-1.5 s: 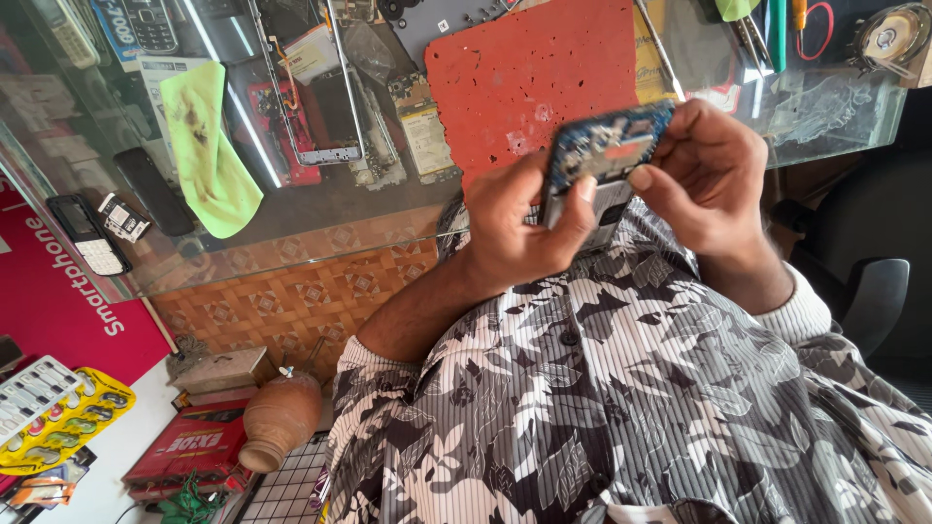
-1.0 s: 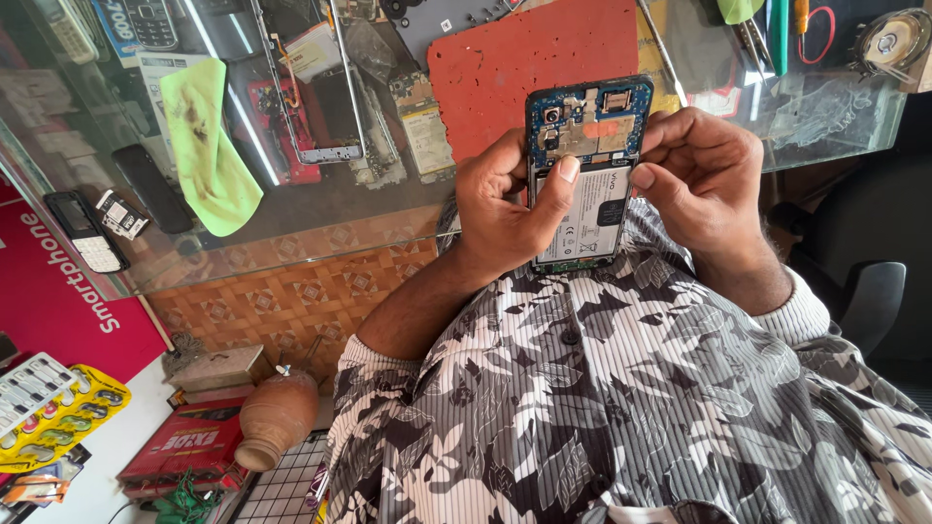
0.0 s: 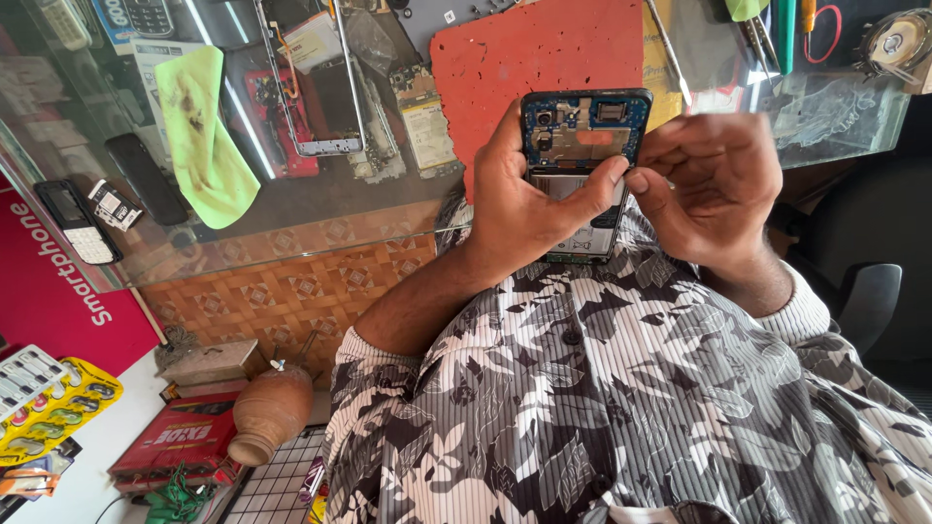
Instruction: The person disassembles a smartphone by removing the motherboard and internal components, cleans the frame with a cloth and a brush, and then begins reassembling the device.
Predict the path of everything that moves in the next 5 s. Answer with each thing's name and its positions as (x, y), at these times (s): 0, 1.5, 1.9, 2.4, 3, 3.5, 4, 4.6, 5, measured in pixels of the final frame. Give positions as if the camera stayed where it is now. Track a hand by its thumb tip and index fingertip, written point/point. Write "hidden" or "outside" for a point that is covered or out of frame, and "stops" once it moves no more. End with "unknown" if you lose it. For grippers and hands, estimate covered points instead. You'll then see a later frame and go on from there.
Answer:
opened smartphone with exposed battery and motherboard: (581, 175) (585, 169) (584, 174) (579, 169) (574, 168) (575, 177) (600, 188) (609, 191) (614, 189)
left hand: (618, 170)/(587, 120) (612, 166)/(581, 117) (618, 175)/(584, 116) (617, 160)/(576, 107) (609, 153)/(572, 109) (616, 175)/(567, 112) (631, 214)/(572, 159) (633, 217)/(578, 159) (639, 214)/(587, 157)
right hand: (639, 169)/(669, 128) (637, 163)/(661, 140) (639, 173)/(675, 122) (627, 156)/(632, 139) (622, 149)/(626, 142) (634, 163)/(657, 137) (654, 195)/(662, 172) (656, 198)/(671, 174) (656, 188)/(675, 176)

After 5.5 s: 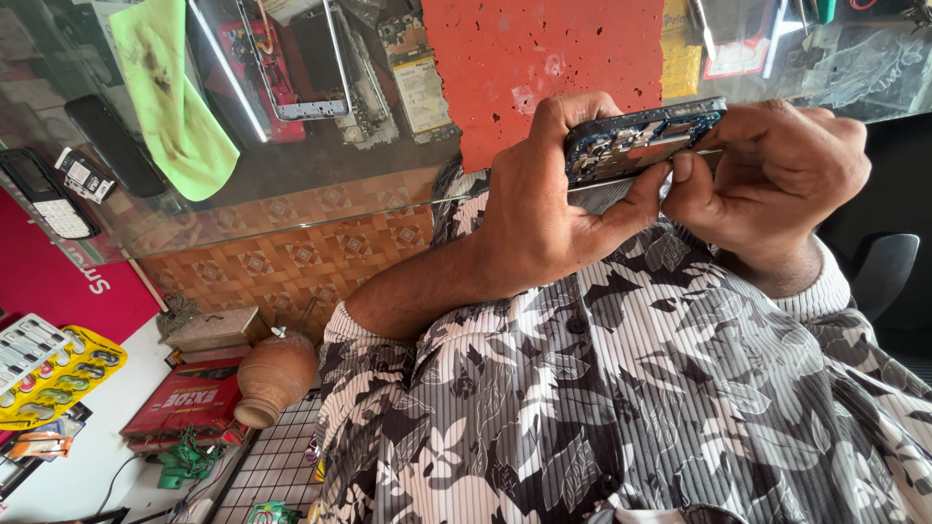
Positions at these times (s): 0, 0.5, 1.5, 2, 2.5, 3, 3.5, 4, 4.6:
opened smartphone with exposed battery and motherboard: (638, 150) (640, 152) (639, 173) (642, 175) (598, 154) (589, 149) (592, 143) (539, 108) (657, 98)
left hand: (664, 182)/(612, 114) (661, 179)/(617, 119) (658, 186)/(614, 140) (660, 188)/(617, 140) (626, 153)/(576, 97) (630, 146)/(568, 81) (635, 143)/(572, 91) (569, 85)/(504, 22) (422, 80)/(529, 57)
right hand: (678, 154)/(714, 130) (685, 153)/(710, 129) (680, 167)/(722, 153) (679, 172)/(722, 155) (696, 160)/(687, 120) (675, 144)/(671, 128) (664, 129)/(675, 123) (626, 151)/(634, 127) (781, 55)/(777, 20)

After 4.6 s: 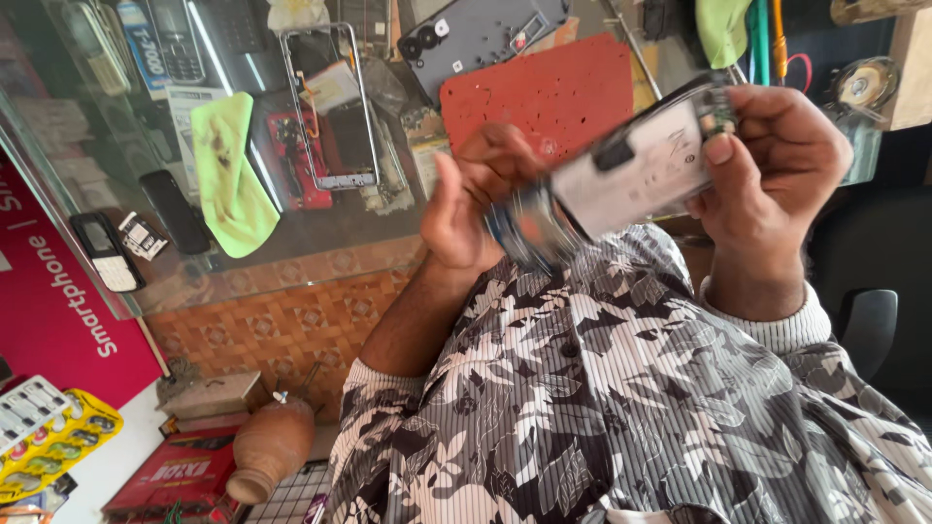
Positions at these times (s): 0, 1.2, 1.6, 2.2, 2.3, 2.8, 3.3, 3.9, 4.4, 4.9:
opened smartphone with exposed battery and motherboard: (619, 172) (633, 255) (632, 258) (630, 256) (632, 254) (637, 249) (657, 239) (656, 242) (639, 206) (551, 151)
left hand: (445, 158)/(523, 143) (611, 237)/(601, 240) (600, 227)/(603, 238) (582, 230)/(616, 209) (583, 231)/(619, 209) (597, 236)/(621, 208) (631, 259)/(629, 215) (628, 253)/(629, 220) (618, 225)/(610, 180) (538, 195)/(537, 112)
right hand: (704, 143)/(700, 120) (683, 213)/(678, 185) (706, 217)/(674, 186) (709, 208)/(677, 182) (711, 205)/(680, 182) (713, 209)/(681, 181) (670, 229)/(671, 199) (674, 237)/(668, 206) (675, 157)/(681, 159) (608, 131)/(612, 97)

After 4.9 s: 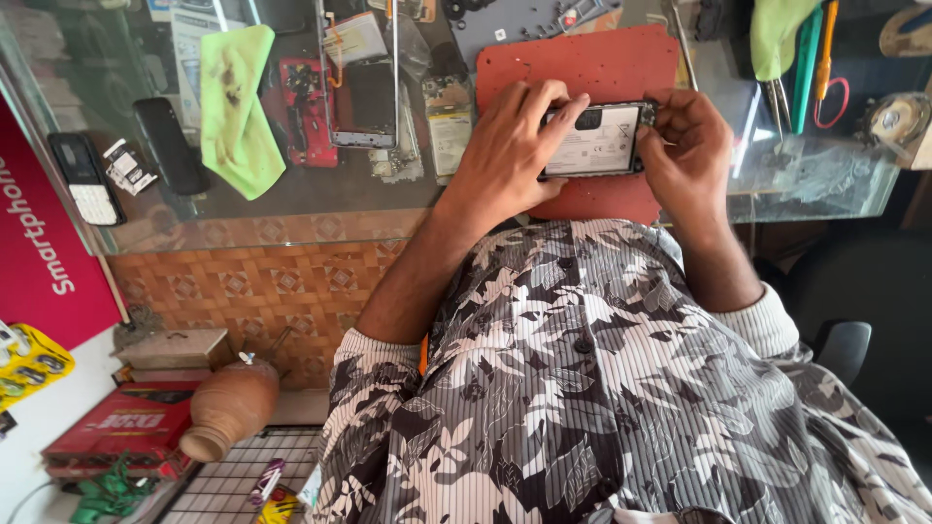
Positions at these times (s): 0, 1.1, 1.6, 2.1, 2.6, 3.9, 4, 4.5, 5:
silver phone frame with orange flex cable: (360, 65) (360, 73) (468, 126) (592, 199) (598, 218) (571, 203) stops
left hand: (558, 183)/(577, 96) (399, 91)/(306, 46) (523, 181)/(498, 92) (509, 211)/(482, 158) (505, 209)/(522, 202) (501, 202)/(523, 193) (502, 202)/(524, 192) (503, 206)/(523, 192) (510, 210)/(523, 194)
right hand: (642, 129)/(652, 95) (709, 89)/(709, 87) (557, 212)/(567, 138) (655, 175)/(653, 166) (661, 208)/(644, 193) (568, 177)/(557, 168) (560, 176)/(555, 163) (561, 178)/(555, 169) (558, 176)/(552, 161)

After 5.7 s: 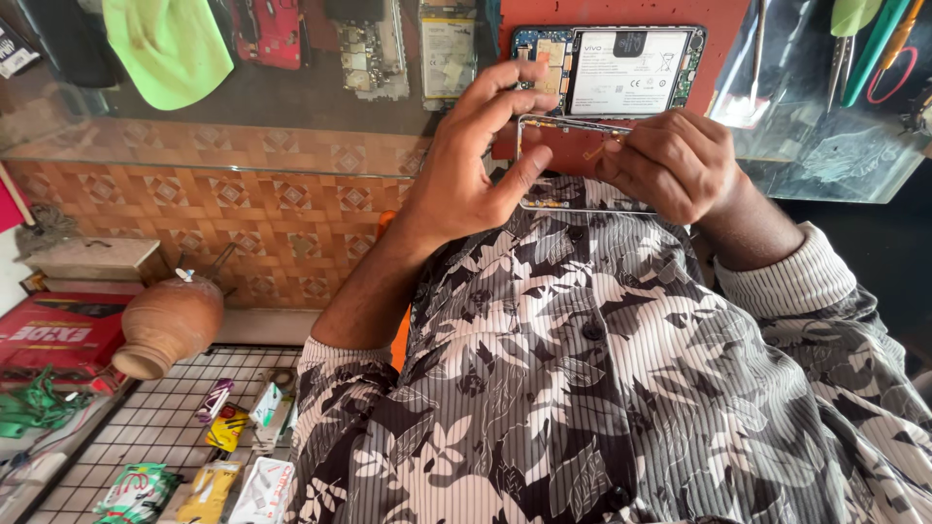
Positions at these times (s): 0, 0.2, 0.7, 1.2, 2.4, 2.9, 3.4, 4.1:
silver phone frame with orange flex cable: (600, 166) (604, 173) (624, 157) (681, 164) (744, 190) (759, 72) (774, 40) (771, 28)
left hand: (545, 153)/(554, 110) (564, 168)/(580, 139) (623, 216)/(634, 174) (641, 233)/(658, 202) (668, 277)/(692, 256) (661, 163)/(682, 139) (686, 127)/(716, 99) (691, 130)/(728, 100)
right hand: (590, 147)/(610, 143) (611, 154)/(636, 153) (627, 185)/(668, 181) (653, 201)/(684, 214) (672, 241)/(709, 260) outside outside (786, 252)/(900, 192)

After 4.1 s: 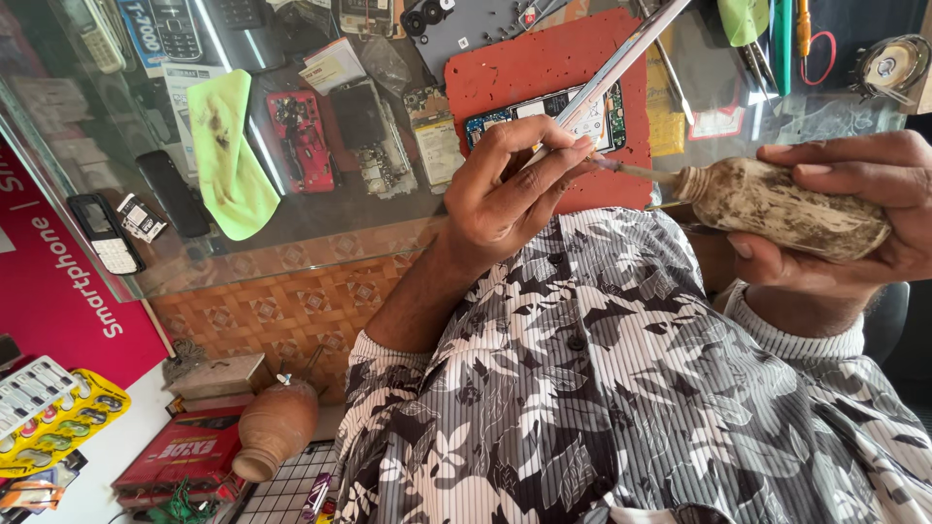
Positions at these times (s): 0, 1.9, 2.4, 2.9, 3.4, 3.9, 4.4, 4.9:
opened smartphone with exposed battery and motherboard: (546, 121) (546, 121) (546, 121) (546, 121) (541, 120) (525, 61) (533, 66) (533, 66)
silver phone frame with orange flex cable: (604, 84) (534, 120) (495, 124) (572, 112) (379, 139) (533, 140) (551, 133) (532, 139)
green toothbrush: (783, 44) (783, 44) (783, 44) outside (577, 115) (573, 17) (655, 111) (566, 151)
left hand: (585, 168)/(588, 143) (474, 139)/(466, 124) (435, 142)/(427, 128) (515, 109)/(513, 97) (280, 182)/(289, 168) (487, 156)/(483, 142) (535, 163)/(523, 129) (494, 172)/(482, 145)

